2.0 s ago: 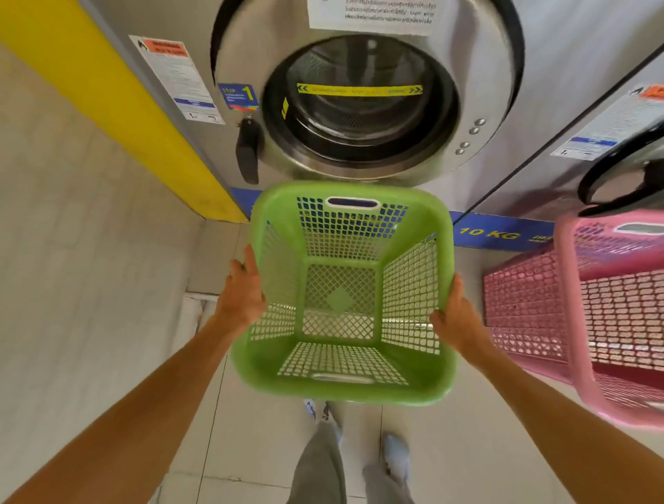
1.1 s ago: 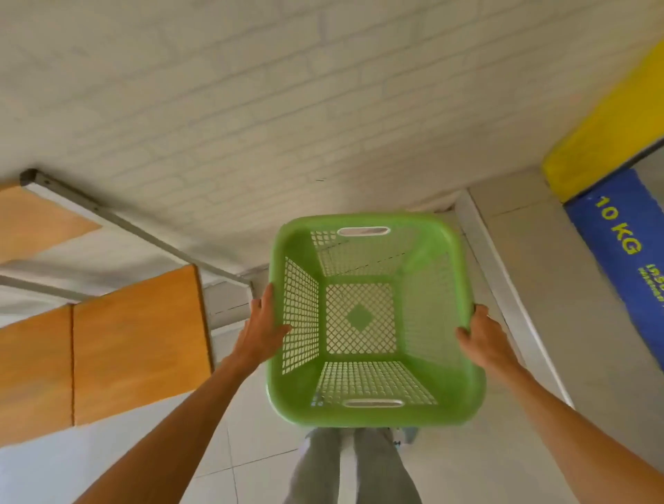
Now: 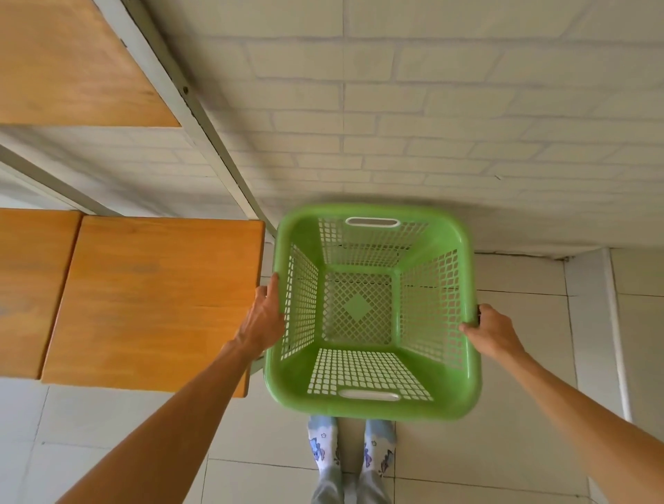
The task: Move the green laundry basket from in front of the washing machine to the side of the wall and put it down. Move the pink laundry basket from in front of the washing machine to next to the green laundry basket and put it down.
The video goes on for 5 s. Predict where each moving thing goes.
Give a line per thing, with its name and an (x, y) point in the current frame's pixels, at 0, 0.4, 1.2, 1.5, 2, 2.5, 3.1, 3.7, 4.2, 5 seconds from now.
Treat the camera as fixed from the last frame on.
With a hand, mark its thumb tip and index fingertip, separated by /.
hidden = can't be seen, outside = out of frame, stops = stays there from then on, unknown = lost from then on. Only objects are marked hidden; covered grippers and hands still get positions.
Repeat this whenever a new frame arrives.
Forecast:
green laundry basket: (370, 312) (371, 315) (361, 289) stops
left hand: (279, 312)/(276, 276) (285, 328)/(275, 279) outside/(492, 459) unknown
right hand: (463, 326)/(471, 320) (464, 334)/(475, 325) outside unknown

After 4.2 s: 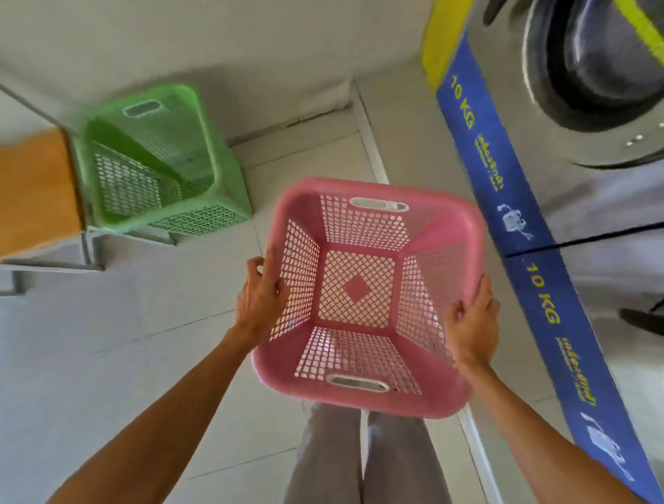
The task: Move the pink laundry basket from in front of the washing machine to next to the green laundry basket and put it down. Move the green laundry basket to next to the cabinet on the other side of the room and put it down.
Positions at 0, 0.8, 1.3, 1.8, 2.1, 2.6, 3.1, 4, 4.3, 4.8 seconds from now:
green laundry basket: (161, 166) (161, 166) (161, 166) (161, 166) (161, 166) (161, 166) (161, 166) (190, 180) (190, 180) (114, 124)
pink laundry basket: (368, 296) (313, 170) (307, 144) (311, 142) (312, 137) (305, 128) (316, 120) stops
left hand: (284, 282)/(273, 245) (208, 165)/(188, 128) (225, 135)/(210, 103) (232, 133)/(221, 106) (233, 134)/(222, 108) (230, 132)/(212, 113) (141, 147)/(116, 125) (101, 176)/(83, 157) (94, 177)/(76, 158) outside
right hand: (459, 303)/(487, 278) (360, 108)/(375, 99) (343, 93)/(353, 87) (346, 96)/(355, 92) (345, 90)/(354, 88) (328, 90)/(344, 72) (218, 104)/(232, 85) (204, 142)/(210, 113) (204, 136)/(213, 113) (102, 19)/outside

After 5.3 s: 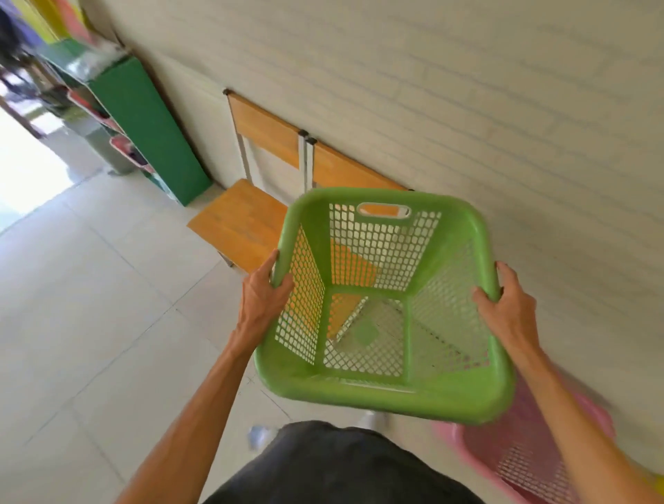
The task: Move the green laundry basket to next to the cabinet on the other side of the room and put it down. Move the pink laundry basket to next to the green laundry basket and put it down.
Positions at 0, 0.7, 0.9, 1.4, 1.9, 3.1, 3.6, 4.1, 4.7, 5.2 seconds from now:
green laundry basket: (382, 307) (37, 337) (3, 315) outside outside (154, 153) (180, 171) (187, 171) (174, 157) (174, 157)
left hand: (288, 276)/(275, 249) outside outside outside outside (121, 135)/(134, 125) (147, 158)/(161, 148) (154, 159)/(166, 150) (132, 131)/(145, 125) (96, 94)/(127, 99)
right hand: (476, 290)/(494, 264) (121, 274)/(132, 244) (83, 254)/(94, 228) (46, 172)/(59, 152) (63, 136)/(83, 122) (180, 175)/(196, 168) (204, 197)/(212, 193) (209, 195)/(219, 190) (171, 160)/(186, 170) (126, 131)/(139, 149)

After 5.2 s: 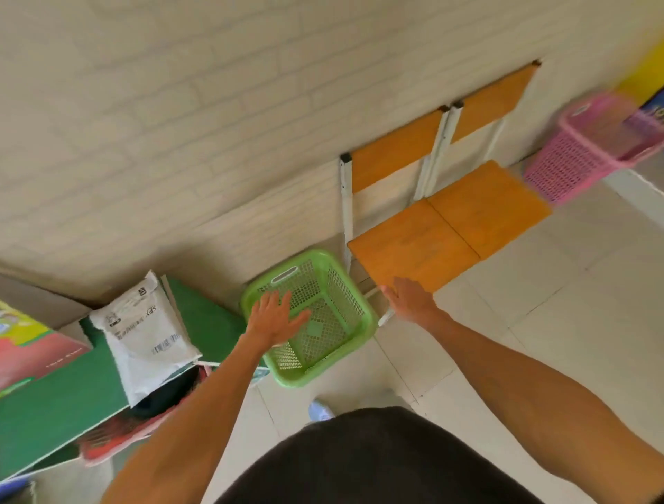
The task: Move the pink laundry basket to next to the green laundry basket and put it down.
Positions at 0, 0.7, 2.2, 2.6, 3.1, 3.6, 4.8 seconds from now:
pink laundry basket: (591, 148) (591, 148) (591, 148) (591, 148) (591, 148) (589, 148) (646, 128)
left hand: (311, 308)/(288, 291) (571, 233)/(534, 208) outside outside outside (655, 116)/(632, 121) outside
right hand: (383, 285)/(393, 287) outside outside outside outside outside/(660, 97) outside

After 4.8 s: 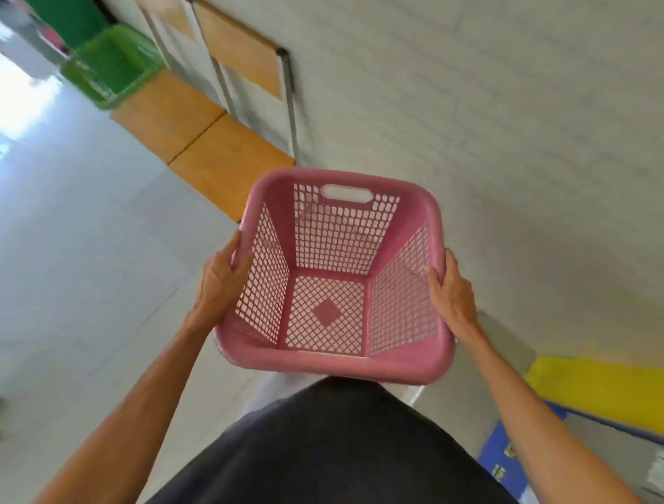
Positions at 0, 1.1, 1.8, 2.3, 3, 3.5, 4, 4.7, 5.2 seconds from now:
pink laundry basket: (337, 279) outside outside outside outside outside (79, 17) (135, 81) (147, 91)
left hand: (250, 250)/(242, 228) outside outside outside outside outside outside (67, 26)/(72, 15) (83, 42)/(87, 32)
right hand: (432, 266)/(448, 248) outside outside outside outside outside outside (118, 65)/(120, 71) (133, 81)/(139, 84)

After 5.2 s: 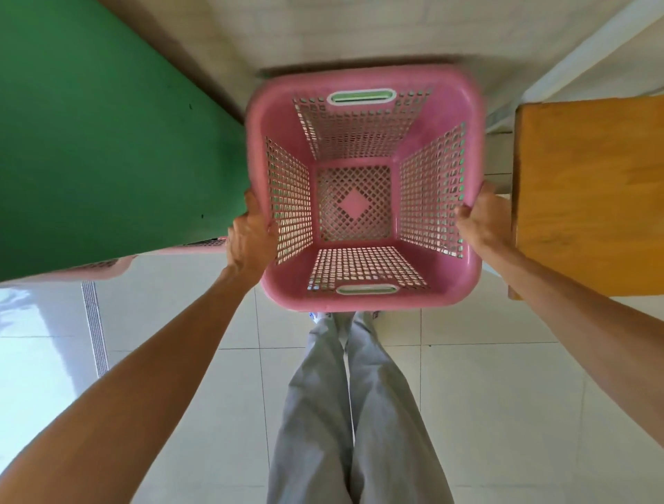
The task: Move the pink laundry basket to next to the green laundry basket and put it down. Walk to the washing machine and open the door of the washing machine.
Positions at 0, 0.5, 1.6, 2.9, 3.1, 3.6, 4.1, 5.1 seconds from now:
left hand: (271, 220)/(247, 192) (287, 247)/(245, 213) unknown
right hand: (461, 206)/(476, 200) (450, 221)/(480, 195) unknown

